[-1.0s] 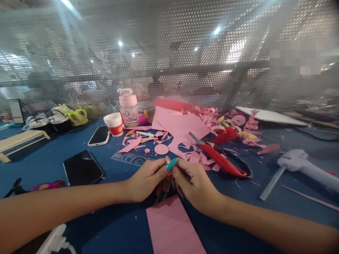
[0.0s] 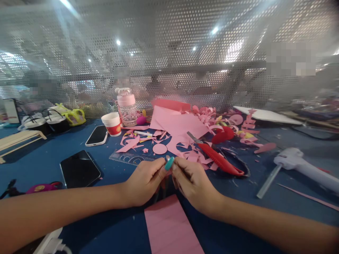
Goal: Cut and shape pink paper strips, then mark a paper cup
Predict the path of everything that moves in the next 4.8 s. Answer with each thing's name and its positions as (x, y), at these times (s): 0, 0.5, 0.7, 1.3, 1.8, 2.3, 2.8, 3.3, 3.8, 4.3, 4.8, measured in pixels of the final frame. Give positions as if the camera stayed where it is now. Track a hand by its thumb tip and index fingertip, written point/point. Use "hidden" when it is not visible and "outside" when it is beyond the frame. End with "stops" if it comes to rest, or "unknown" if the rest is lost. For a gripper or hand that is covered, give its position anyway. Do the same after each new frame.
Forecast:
small pink paper roll: (168, 159) (168, 163) (166, 167) (167, 164) (168, 165) (167, 166) (163, 164) (165, 162) (165, 165) stops
left hand: (168, 166)/(164, 179) (166, 161)/(164, 176) (167, 158)/(165, 171) (167, 162)/(163, 174) (167, 162)/(162, 174) (165, 162)/(161, 173) (164, 157)/(161, 172) (165, 156)/(163, 171) (167, 155)/(165, 174) (166, 157)/(164, 174) (167, 159)/(165, 176)
right hand: (170, 162)/(176, 176) (170, 157)/(174, 171) (168, 160)/(173, 175) (168, 163)/(172, 174) (170, 164)/(173, 175) (167, 161)/(173, 170) (170, 150)/(174, 164) (168, 154)/(170, 167) (168, 158)/(169, 170) (166, 158)/(168, 169) (168, 162)/(170, 172)

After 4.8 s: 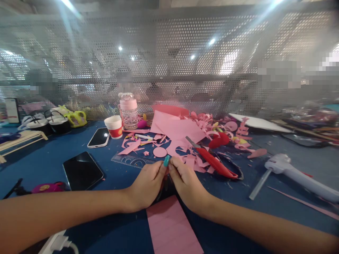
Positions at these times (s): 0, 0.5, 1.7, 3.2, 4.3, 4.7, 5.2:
red-handled scissors: (208, 157) (208, 157) (198, 162) (175, 154) stops
dark blue-handled scissors: (226, 160) (226, 160) hidden (216, 152) (200, 175) stops
left hand: (168, 162)/(166, 178) (168, 162)/(163, 179) (172, 168)/(168, 173) (175, 170)/(175, 173) (172, 173)/(177, 172) (171, 174)/(175, 176) (171, 175)/(175, 177)
right hand: (169, 164)/(171, 173) (171, 162)/(173, 171) (202, 154)/(203, 161) (208, 155)/(218, 154) (193, 183)/(200, 172) (193, 185)/(199, 174) (194, 183)/(201, 175)

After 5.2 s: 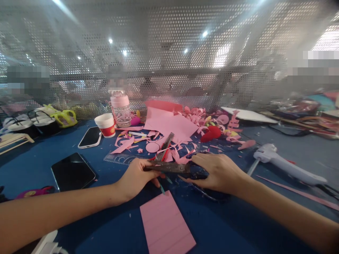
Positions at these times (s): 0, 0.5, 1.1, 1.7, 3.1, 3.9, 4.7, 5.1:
small pink paper roll: (158, 167) (158, 167) (159, 170) (161, 175) (165, 171) (165, 169) (163, 171) (163, 172)
dark blue-handled scissors: (191, 170) (193, 159) (202, 154) stops
left hand: (164, 171)/(168, 172) (167, 167)/(168, 170) (167, 171)/(168, 172) (170, 177)/(164, 183) (161, 168)/(162, 178) (161, 165)/(167, 173) (159, 165)/(165, 175) (158, 165)/(165, 172)
right hand: (187, 177)/(194, 168) (188, 164)/(197, 161) (199, 157)/(213, 153) (185, 166)/(191, 180) (165, 158)/(163, 170) (166, 160)/(164, 172) (163, 160)/(160, 171) (162, 162)/(159, 173)

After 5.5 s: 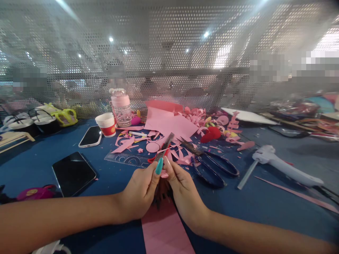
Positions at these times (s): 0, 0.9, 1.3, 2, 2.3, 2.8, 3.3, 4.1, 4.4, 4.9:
small pink paper roll: (164, 174) (164, 176) (160, 168) (163, 168) (163, 169) (165, 176) (160, 172) (161, 164) (159, 162) (160, 168)
left hand: (160, 169)/(165, 178) (162, 172)/(163, 182) (158, 162)/(164, 172) (165, 161)/(171, 165) (164, 161)/(171, 162) (162, 168)/(171, 172) (163, 176)/(165, 169) (159, 164)/(165, 157) (161, 164)/(162, 157) (164, 174)/(157, 172)
right hand: (163, 163)/(158, 172) (164, 165)/(160, 180) (161, 165)/(163, 177) (164, 161)/(160, 169) (164, 163)/(157, 167) (167, 169)/(160, 178) (167, 172)/(170, 182) (172, 153)/(167, 162) (175, 150)/(168, 162) (160, 161)/(161, 172)

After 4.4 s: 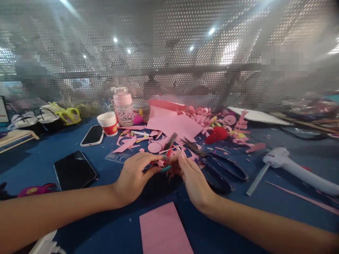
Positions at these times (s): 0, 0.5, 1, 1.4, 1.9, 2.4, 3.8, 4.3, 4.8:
small pink paper roll: (160, 164) (162, 171) (161, 174) (167, 173) (165, 174) (166, 174) (165, 175) (163, 168) (161, 173)
left hand: (162, 165)/(164, 159) (166, 176)/(158, 174) (168, 179)/(161, 176) (163, 177)/(168, 180) (165, 166)/(167, 175) (165, 167)/(166, 174) (167, 179)/(175, 168) (163, 171)/(168, 159) (166, 177)/(161, 170)
right hand: (177, 151)/(171, 164) (162, 162)/(162, 174) (161, 163)/(164, 177) (167, 162)/(169, 178) (164, 164)/(169, 178) (166, 165)/(167, 179) (175, 175)/(175, 184) (178, 162)/(166, 173) (162, 169)/(163, 181)

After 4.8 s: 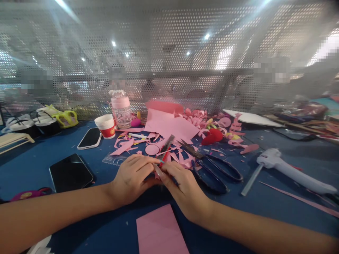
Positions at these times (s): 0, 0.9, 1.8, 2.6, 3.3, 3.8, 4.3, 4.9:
small pink paper roll: (157, 174) (162, 174) (163, 181) (155, 167) (159, 177) (159, 179) (157, 179) (148, 151)
lined pink paper sheet: (160, 231) (160, 231) (160, 231) (160, 231) (160, 231) (160, 231) (160, 231) (161, 204)
left hand: (162, 179)/(157, 172) (156, 168)/(155, 179) (158, 175)/(166, 175) (155, 168)/(158, 166) (161, 177)/(155, 182) (158, 178)/(156, 182) (160, 178)/(156, 182) (145, 155)/(151, 155)
right hand: (158, 170)/(159, 183) (163, 163)/(163, 180) (163, 170)/(161, 186) (177, 157)/(172, 167) (147, 233)/(157, 226) unknown

